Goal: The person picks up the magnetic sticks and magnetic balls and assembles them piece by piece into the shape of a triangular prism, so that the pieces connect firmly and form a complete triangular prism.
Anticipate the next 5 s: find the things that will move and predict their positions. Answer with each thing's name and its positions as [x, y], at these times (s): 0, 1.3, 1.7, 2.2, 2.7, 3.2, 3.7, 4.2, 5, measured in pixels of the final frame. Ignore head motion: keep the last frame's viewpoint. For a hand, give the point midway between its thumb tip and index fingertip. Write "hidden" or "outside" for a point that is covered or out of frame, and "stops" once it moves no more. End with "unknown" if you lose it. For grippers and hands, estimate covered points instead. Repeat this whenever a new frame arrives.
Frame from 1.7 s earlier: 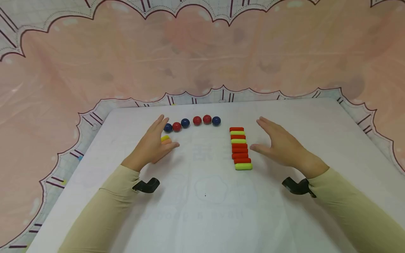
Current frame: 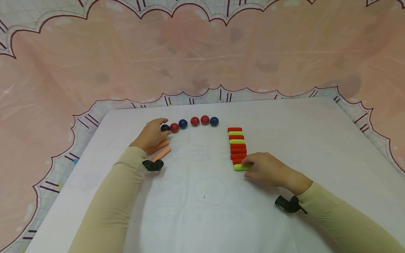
blue magnetic ball: [165, 128] [164, 129] [163, 128] [169, 129] [185, 141] [197, 152] [201, 155] [198, 155] [193, 155]
lime green magnetic stick: [241, 167] [241, 169] [240, 172] [237, 167] [230, 157] [219, 153] [214, 154] [212, 153] [203, 152]
left hand: [165, 126] [161, 129] [159, 128] [168, 129] [183, 142] [196, 152] [200, 156] stops
right hand: [240, 171] [238, 171] [236, 174] [233, 169] [225, 159] [214, 155] [209, 155] [210, 154] [208, 149]

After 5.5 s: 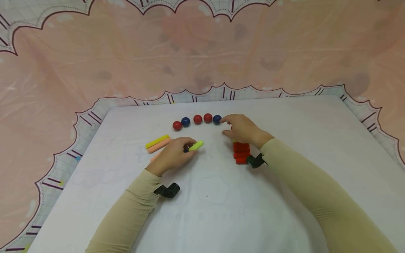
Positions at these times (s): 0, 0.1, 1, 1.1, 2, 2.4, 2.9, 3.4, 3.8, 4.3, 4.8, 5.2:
blue magnetic ball: [187, 148] [187, 148] [184, 149] [184, 149] [184, 149] [186, 149] [187, 151] [185, 157] [183, 162] [181, 168] stops
blue magnetic ball: [217, 119] [217, 119] [219, 123] [220, 124] [213, 137] [211, 141] [209, 143] [207, 144] [204, 145] [198, 145] stops
right hand: [217, 128] [217, 125] [213, 123] [213, 124] [206, 138] [205, 141] [203, 143] [201, 144] [204, 144] [223, 140] [236, 146] [239, 145]

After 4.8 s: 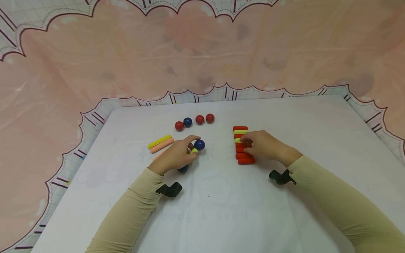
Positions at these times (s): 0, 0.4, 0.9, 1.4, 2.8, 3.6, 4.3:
blue magnetic ball: [183, 169] [184, 170] [184, 170] [184, 171] [186, 174] [194, 177] [194, 181]
lime green magnetic stick: [194, 152] [195, 152] [196, 153] [195, 153] [200, 158] [198, 166] [196, 167]
blue magnetic ball: [199, 145] [201, 146] [201, 146] [202, 148] [207, 153] [204, 149] [196, 150]
red magnetic stick: [246, 162] [246, 162] [242, 161] [245, 164] [223, 150] [217, 150] [211, 150]
left hand: [194, 146] [196, 147] [196, 147] [197, 148] [201, 154] [202, 150] [200, 151]
right hand: [238, 146] [241, 145] [239, 159] [240, 165] [217, 151] [210, 151] [207, 151]

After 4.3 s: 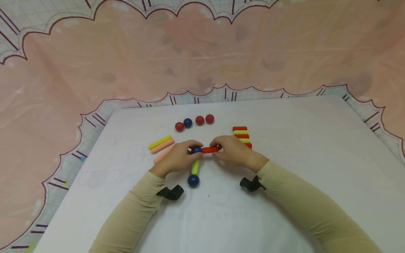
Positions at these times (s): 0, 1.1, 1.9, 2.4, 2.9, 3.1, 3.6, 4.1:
lime green magnetic stick: [196, 167] [197, 170] [189, 166] [186, 166] stops
blue magnetic ball: [196, 150] [192, 153] [187, 150] stops
red magnetic stick: [210, 150] [205, 151] [197, 148] stops
red magnetic ball: [209, 119] [209, 119] [209, 119] [209, 119] [209, 120] [211, 125] [211, 129] [211, 141]
left hand: [199, 151] [198, 156] [191, 150] stops
right hand: [207, 151] [204, 150] [210, 129] [206, 121] [204, 122] [205, 123] [205, 131] [204, 141]

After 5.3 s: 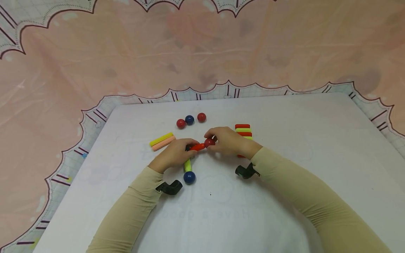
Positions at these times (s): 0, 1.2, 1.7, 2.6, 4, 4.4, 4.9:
blue magnetic ball: [189, 177] [207, 174] [210, 174] [211, 175] [219, 178] [219, 179] [221, 169]
lime green magnetic stick: [188, 165] [196, 166] [199, 167] [200, 168] [206, 172] [205, 174] [207, 170]
blue magnetic ball: [188, 148] hidden hidden hidden [194, 168] stops
red magnetic stick: [198, 147] [195, 147] [196, 147] [198, 146] [201, 151] [197, 157] [193, 156]
red magnetic ball: [209, 143] [202, 138] [203, 138] [205, 138] [206, 142] [202, 142] [193, 141]
red magnetic stick: hidden hidden [245, 154] [244, 160] [217, 145] [214, 146] [207, 141]
left hand: [194, 149] [191, 150] [192, 150] [194, 150] [198, 151] [201, 141] [192, 140]
right hand: [202, 143] [226, 146] [240, 155] [239, 161] [212, 146] [209, 146] [215, 141]

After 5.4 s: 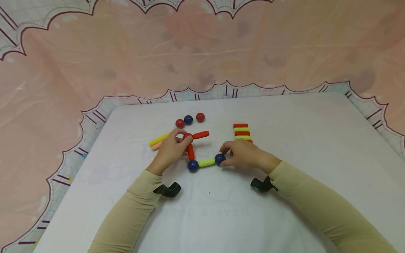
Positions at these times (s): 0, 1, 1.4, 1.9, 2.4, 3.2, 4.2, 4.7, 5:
blue magnetic ball: [220, 160] [221, 149] [222, 148] [221, 148] [220, 148] [223, 152] [225, 162] stops
lime green magnetic stick: [207, 163] [212, 159] [214, 159] [215, 160] [214, 161] [215, 164] [212, 167] stops
blue magnetic ball: [193, 166] [201, 169] [206, 172] [207, 173] [207, 174] [204, 175] [199, 172] [197, 168] [198, 165]
red magnetic stick: [190, 152] [194, 156] [198, 160] [200, 161] [200, 162] [201, 162] [202, 159] [203, 156] [205, 154]
red magnetic ball: [187, 137] [188, 143] [191, 146] [192, 148] [194, 149] [197, 148] [205, 147] [208, 146] [211, 144]
red magnetic stick: [201, 135] [200, 138] [203, 143] [205, 146] [206, 149] [210, 151] [215, 155] [217, 155] [218, 153]
left hand: [187, 136] [191, 140] [194, 145] [195, 147] [196, 148] [196, 147] [199, 160] stops
right hand: [217, 158] [217, 150] [218, 148] [217, 147] [216, 148] [219, 153] [221, 163] [222, 165] [229, 157]

